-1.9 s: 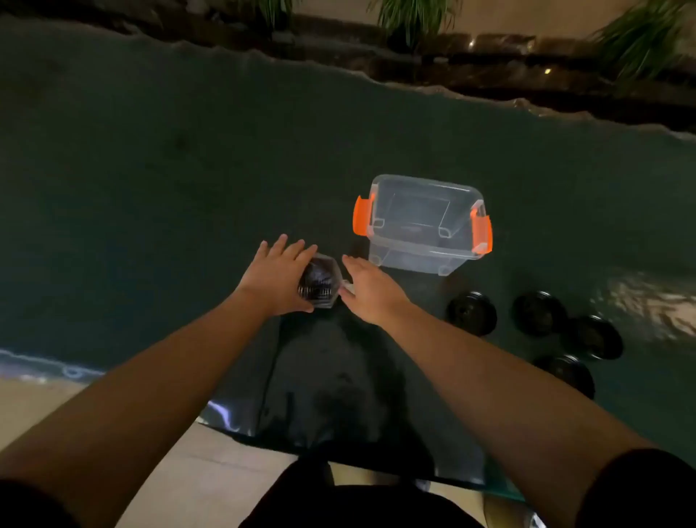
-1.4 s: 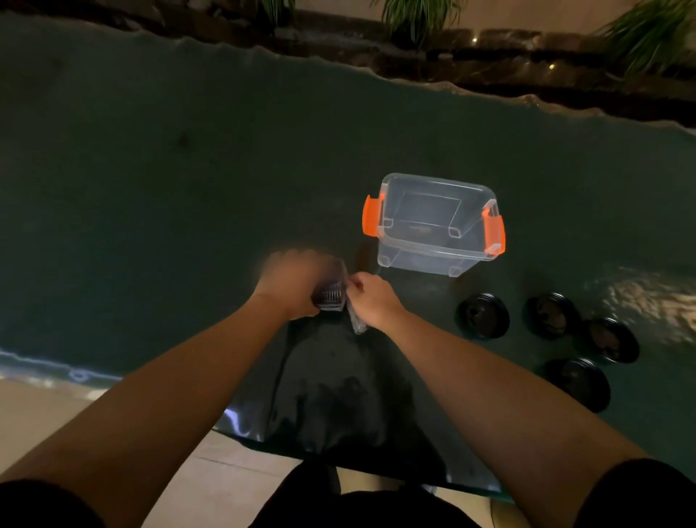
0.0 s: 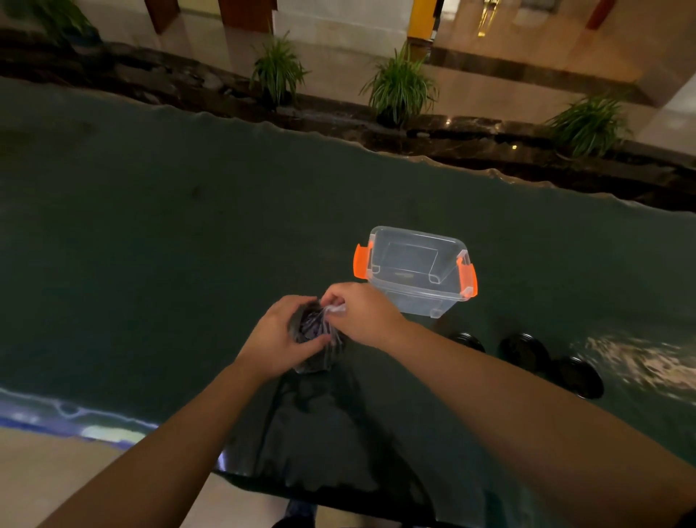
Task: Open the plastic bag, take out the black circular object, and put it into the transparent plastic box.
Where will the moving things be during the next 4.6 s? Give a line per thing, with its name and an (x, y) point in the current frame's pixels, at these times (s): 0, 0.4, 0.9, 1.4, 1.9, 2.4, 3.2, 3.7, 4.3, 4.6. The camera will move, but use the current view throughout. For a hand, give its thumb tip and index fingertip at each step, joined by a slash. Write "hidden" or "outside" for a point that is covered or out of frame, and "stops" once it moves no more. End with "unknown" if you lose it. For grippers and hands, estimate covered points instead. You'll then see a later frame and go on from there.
clear plastic bag: (318, 335) (318, 341) (319, 338) (314, 333) (325, 321) (330, 326) (324, 328) (323, 319) (344, 318) (333, 310)
stack of black lids: (314, 328) (319, 339) (320, 346) (317, 343) (331, 328) (333, 334) (329, 336) (321, 327) (337, 335) (337, 335)
stack of black lids: (315, 357) (318, 360) (318, 362) (316, 361) (330, 352) (331, 354) (330, 355) (327, 352) hidden hidden
left hand: (327, 339)/(315, 302) (317, 323)/(324, 306) (314, 321)/(313, 318) (310, 310)/(316, 307) (281, 299)/(288, 300) (322, 283)/(319, 281) (291, 278)/(281, 290) (275, 306)/(280, 282) (313, 340)/(310, 279) (327, 348)/(314, 283)
right hand: (329, 310)/(321, 306) (331, 315)/(318, 304) (317, 315)/(341, 298) (339, 317)/(329, 305) (364, 296)/(358, 287) (366, 303)/(362, 293) (330, 278)/(332, 276) (346, 303)/(340, 269) (395, 319)/(366, 265) (345, 332)/(337, 317)

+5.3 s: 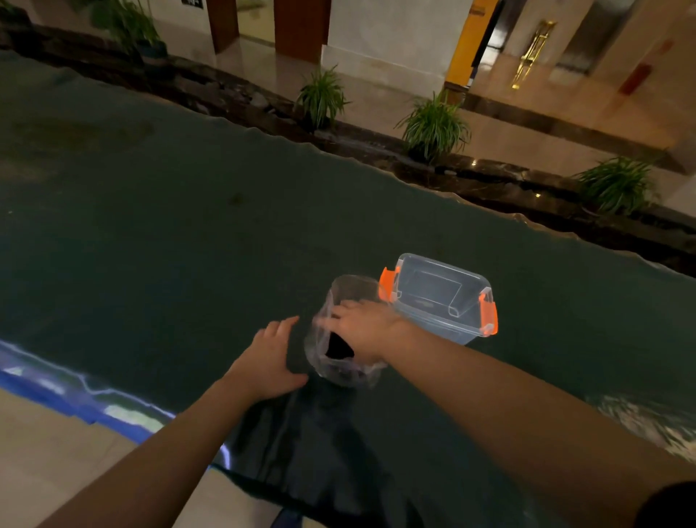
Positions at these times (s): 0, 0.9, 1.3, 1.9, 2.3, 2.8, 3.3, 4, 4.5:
clear plastic bag: (346, 332) (412, 397) (410, 399) (411, 398) (411, 399) (414, 397) (399, 369) stops
stack of black lids: (340, 343) (411, 400) (403, 404) (407, 396) (411, 400) (423, 401) (475, 335) (415, 300) (411, 298)
stack of black lids: hidden (377, 383) (375, 381) (375, 376) (378, 376) (381, 374) (356, 352) (346, 347) (351, 347)
left hand: (308, 380)/(293, 316) (380, 413)/(390, 358) (378, 406)/(389, 359) (377, 398)/(390, 354) (383, 402)/(391, 356) (384, 400)/(389, 354) (357, 373)/(356, 326) stops
right hand: (351, 366)/(319, 319) (412, 399)/(389, 372) (410, 432)/(390, 382) (421, 415)/(394, 374) (419, 420)/(393, 378) (433, 412)/(398, 379) (487, 349)/(458, 315) (420, 308)/(397, 294) (425, 306)/(403, 285)

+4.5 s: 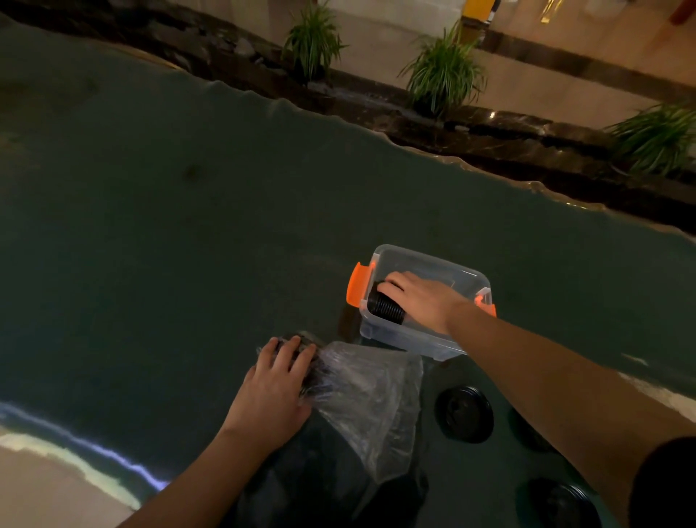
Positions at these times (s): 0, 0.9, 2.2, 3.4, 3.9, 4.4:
clear plastic bag: (365, 398) (357, 393) (342, 385) (330, 367) (284, 358) (320, 365)
stack of black lids: (307, 368) (306, 376) (293, 386) (295, 381) (306, 386) (316, 401)
left hand: (314, 394)/(309, 342) (312, 418)/(295, 330) (263, 413)/(268, 360) (256, 354)/(255, 355) (220, 345)/(231, 324) (297, 410)/(293, 333)
right hand: (406, 310)/(379, 285) (433, 330)/(420, 288) (308, 389)/(285, 341) (317, 391)/(291, 346) (316, 415)/(295, 362) (322, 406)/(293, 353)

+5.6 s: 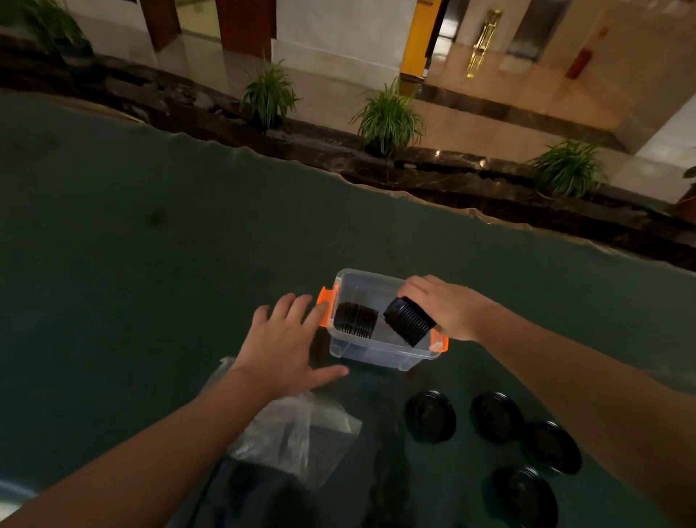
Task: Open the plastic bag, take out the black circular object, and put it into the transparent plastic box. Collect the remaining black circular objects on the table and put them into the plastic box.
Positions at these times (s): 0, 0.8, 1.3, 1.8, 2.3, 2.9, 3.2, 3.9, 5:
stack of black lids: (409, 319) (387, 330) (385, 329) (390, 329) stops
black round lid: (431, 416) (431, 416) (431, 416) (431, 416) (431, 416) (431, 416) (451, 422) (480, 412) (511, 418)
black round lid: (525, 496) (525, 496) (525, 496) (525, 496) (525, 496) (525, 496) (523, 490) (515, 489) (551, 435)
left hand: (348, 365)/(323, 302) (360, 343)/(344, 291) (360, 342)/(346, 299) (368, 347)/(349, 288) (397, 370)/(381, 291) (475, 451)/(471, 368) (470, 457)/(462, 383) (494, 438)/(483, 385) (523, 449)/(510, 388)
right hand: (430, 325)/(398, 296) (408, 323)/(373, 307) (399, 322)/(374, 301) (409, 335)/(379, 301) (420, 375)/(438, 307) (533, 477)/(577, 416) (527, 505)/(555, 453) (513, 511)/(540, 468) (549, 452)/(575, 421)

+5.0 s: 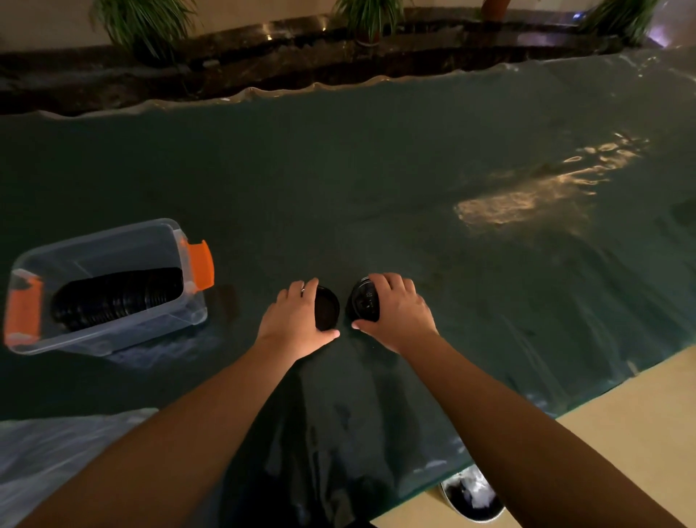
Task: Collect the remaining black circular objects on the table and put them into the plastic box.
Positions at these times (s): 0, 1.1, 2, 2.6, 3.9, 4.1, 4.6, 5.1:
stack of black lids: (151, 290) (151, 290) (151, 290) (151, 290) (148, 285) (147, 285) (137, 289) (126, 293)
black round lid: (323, 307) (306, 323) (312, 321) (300, 302) (159, 267) (172, 268) hidden hidden
black round lid: (323, 311) (305, 326) (308, 325) (294, 306) (137, 271) (153, 272) hidden hidden
black round lid: (368, 304) (345, 306) (310, 320) (298, 301) (157, 264) (171, 266) hidden hidden
black round lid: (368, 299) (345, 302) (309, 316) (297, 299) (161, 262) (175, 263) hidden hidden
left hand: (338, 331)/(313, 279) (324, 363)/(284, 290) (263, 373)/(231, 310) (180, 312)/(162, 273) (163, 304)/(160, 269) (163, 303)/(156, 272) (161, 300)/(156, 252) (95, 295)/(75, 236)
right hand: (354, 323)/(372, 279) (338, 334)/(344, 329) (287, 355)/(298, 331) (279, 332)/(287, 321) (126, 282)/(127, 290) (142, 275)/(150, 280) (138, 292)/(151, 291) (83, 294)/(98, 231)

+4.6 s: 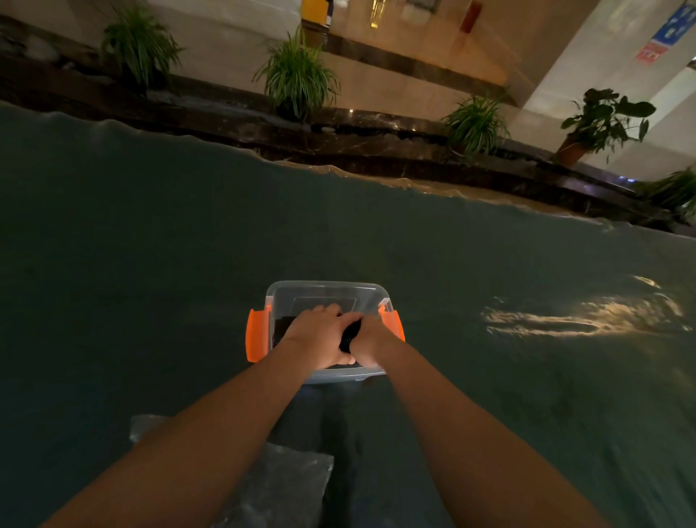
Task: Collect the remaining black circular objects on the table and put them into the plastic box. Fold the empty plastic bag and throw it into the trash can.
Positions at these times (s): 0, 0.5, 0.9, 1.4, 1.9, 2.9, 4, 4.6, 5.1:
clear plastic bag: (266, 484) (266, 484) (266, 484) (266, 484) (266, 484) (222, 502) outside hidden hidden
left hand: (359, 354)/(360, 310) (340, 341)/(336, 286) (275, 382)/(253, 284) outside/(128, 411) outside/(179, 448) outside/(203, 434) (176, 508)/(132, 504) unknown
right hand: (353, 344)/(352, 344) (344, 341)/(363, 291) (295, 405)/(337, 303) outside/(286, 413) outside/(248, 447) (229, 510)/(281, 443) outside unknown

